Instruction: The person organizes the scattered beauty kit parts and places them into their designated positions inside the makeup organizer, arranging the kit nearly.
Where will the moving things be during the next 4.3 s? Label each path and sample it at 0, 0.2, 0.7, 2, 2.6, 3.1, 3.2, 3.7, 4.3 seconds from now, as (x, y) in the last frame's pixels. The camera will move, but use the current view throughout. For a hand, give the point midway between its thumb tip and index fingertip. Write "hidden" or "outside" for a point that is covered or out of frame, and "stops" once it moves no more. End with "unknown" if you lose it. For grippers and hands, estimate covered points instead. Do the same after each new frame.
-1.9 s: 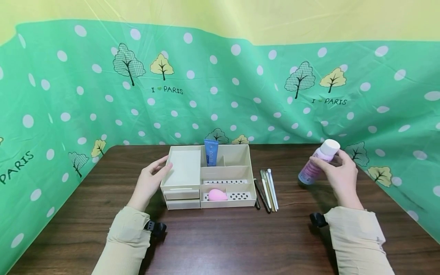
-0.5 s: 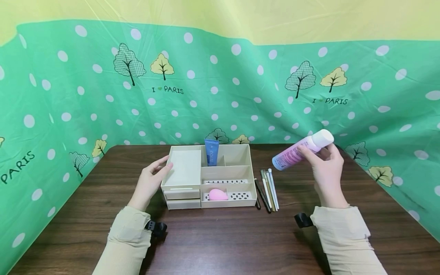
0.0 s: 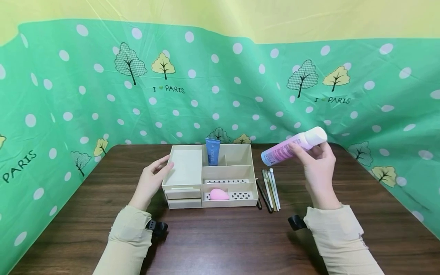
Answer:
pink spray bottle with white cap: (294, 147) (288, 146) (268, 138) (240, 146) (239, 149) (238, 151) stops
right hand: (305, 140) (299, 139) (276, 132) (244, 137) (243, 143) (242, 145) (242, 145) (244, 145) (257, 140)

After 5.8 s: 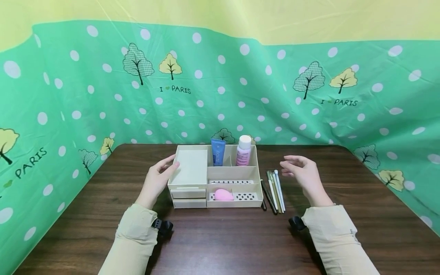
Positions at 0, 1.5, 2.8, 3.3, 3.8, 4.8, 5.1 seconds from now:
white makeup brush with white tip: (280, 190) (280, 190) (287, 190) (286, 183) (284, 175) (278, 171) (272, 172)
right hand: (290, 160) (289, 188) (293, 190) (291, 182) (291, 174) (284, 171) (277, 172)

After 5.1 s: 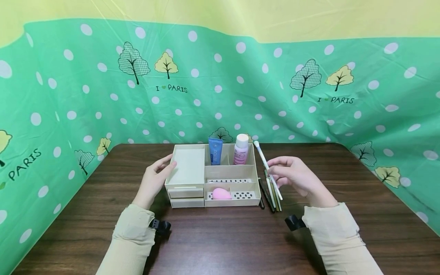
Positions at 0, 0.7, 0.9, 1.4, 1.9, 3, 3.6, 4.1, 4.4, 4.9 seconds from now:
white makeup brush with white tip: (269, 170) (233, 171) (223, 166) (204, 159) (194, 162) (184, 166) stops
right hand: (274, 170) (240, 171) (230, 166) (210, 157) (198, 158) (194, 160) (221, 153) (244, 151) (262, 152) (281, 153)

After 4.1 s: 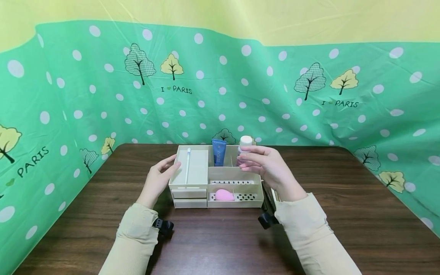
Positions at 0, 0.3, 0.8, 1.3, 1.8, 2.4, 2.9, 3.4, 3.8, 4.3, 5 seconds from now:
white makeup brush with brown tip: (279, 192) (279, 192) (279, 192) (279, 192) (279, 192) (279, 192) (279, 193) (284, 195) (287, 196) (287, 190) (283, 170)
right hand: (248, 153) (266, 154) (285, 155) (290, 160) (288, 171) (286, 184) (286, 188) (288, 190) (290, 192) (292, 183) (290, 162)

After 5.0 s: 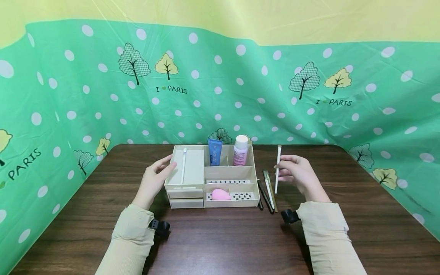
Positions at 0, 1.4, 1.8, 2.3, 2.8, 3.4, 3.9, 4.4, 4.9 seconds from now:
white makeup brush with brown tip: (278, 169) (234, 164) (219, 162) (205, 161) (197, 162) (195, 164) (193, 165) (189, 167) (188, 167)
right hand: (285, 161) (242, 155) (225, 153) (211, 154) (202, 154) (200, 155) (199, 156) (199, 157) (204, 155)

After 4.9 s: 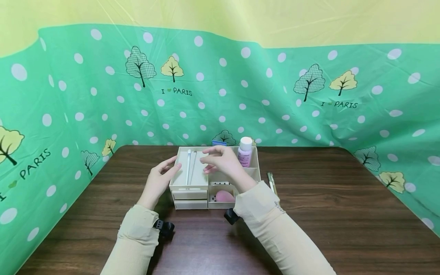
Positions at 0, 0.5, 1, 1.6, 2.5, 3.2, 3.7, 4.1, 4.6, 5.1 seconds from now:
right hand: (208, 156) (223, 157) (244, 161) (272, 156) (278, 172) (274, 183) (272, 190) (273, 189) (272, 186) (277, 182)

